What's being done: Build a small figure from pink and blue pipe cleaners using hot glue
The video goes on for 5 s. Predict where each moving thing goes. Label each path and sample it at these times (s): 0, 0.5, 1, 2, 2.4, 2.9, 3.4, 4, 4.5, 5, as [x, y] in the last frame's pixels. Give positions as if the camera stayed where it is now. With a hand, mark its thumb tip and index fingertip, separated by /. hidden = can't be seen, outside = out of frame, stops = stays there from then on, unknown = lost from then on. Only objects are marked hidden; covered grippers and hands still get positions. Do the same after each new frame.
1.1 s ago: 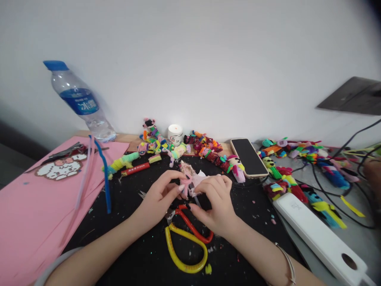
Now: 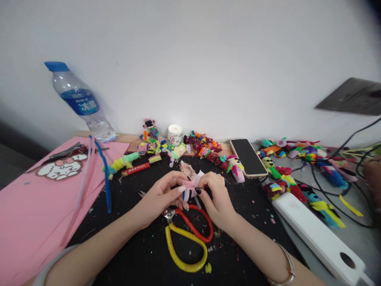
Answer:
right hand: [201, 188]/[200, 192] [199, 189]/[200, 193] [200, 190]/[200, 193] [199, 191]/[197, 184] [199, 192]/[194, 181] [198, 191]/[188, 181] stops

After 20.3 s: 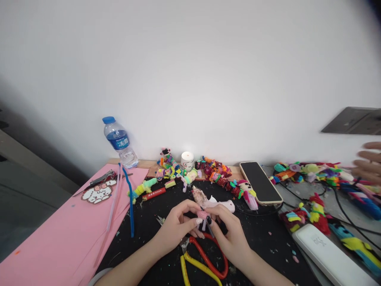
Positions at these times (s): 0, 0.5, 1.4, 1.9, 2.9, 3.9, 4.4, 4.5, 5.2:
pink hot glue gun: [205, 203] [205, 203] [205, 203] [205, 203] [206, 206] [211, 202] [216, 210] stops
small pink and blue pipe cleaner figure: [202, 218] [203, 218] [203, 218] [203, 218] [198, 210] [184, 192] [188, 195] stops
left hand: [203, 219]/[201, 213] [202, 219]/[202, 212] [202, 219]/[201, 213] [202, 219]/[201, 212] [197, 210]/[196, 203] [184, 194]/[181, 184] [189, 199]/[186, 188] stops
right hand: [211, 220]/[204, 214] [212, 221]/[205, 210] [211, 221]/[203, 212] [209, 221]/[202, 211] [215, 218]/[208, 206] [219, 208]/[214, 193] [214, 210]/[213, 206] stops

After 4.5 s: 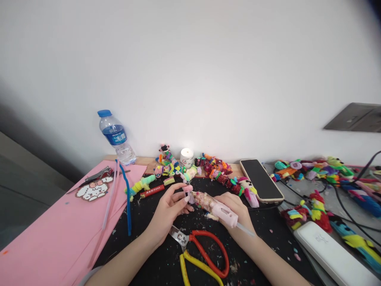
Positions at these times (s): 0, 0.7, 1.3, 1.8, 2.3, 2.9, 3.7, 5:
pink hot glue gun: [215, 208] [215, 207] [217, 205] [217, 204] [215, 207] [216, 205] [215, 207] [210, 201]
small pink and blue pipe cleaner figure: [189, 194] [189, 193] [188, 192] [189, 192] [190, 194] [189, 192] [190, 193] [183, 188]
left hand: [190, 196]/[187, 186] [190, 197]/[188, 186] [188, 196]/[187, 185] [188, 195]/[187, 184] [190, 197]/[189, 186] [188, 196]/[187, 185] [190, 196]/[188, 186] [183, 192]/[179, 180]
right hand: [213, 208]/[212, 204] [213, 209]/[213, 205] [215, 207]/[213, 204] [215, 205]/[214, 204] [210, 210]/[213, 205] [214, 206]/[213, 204] [212, 208]/[212, 205] [226, 210]/[215, 192]

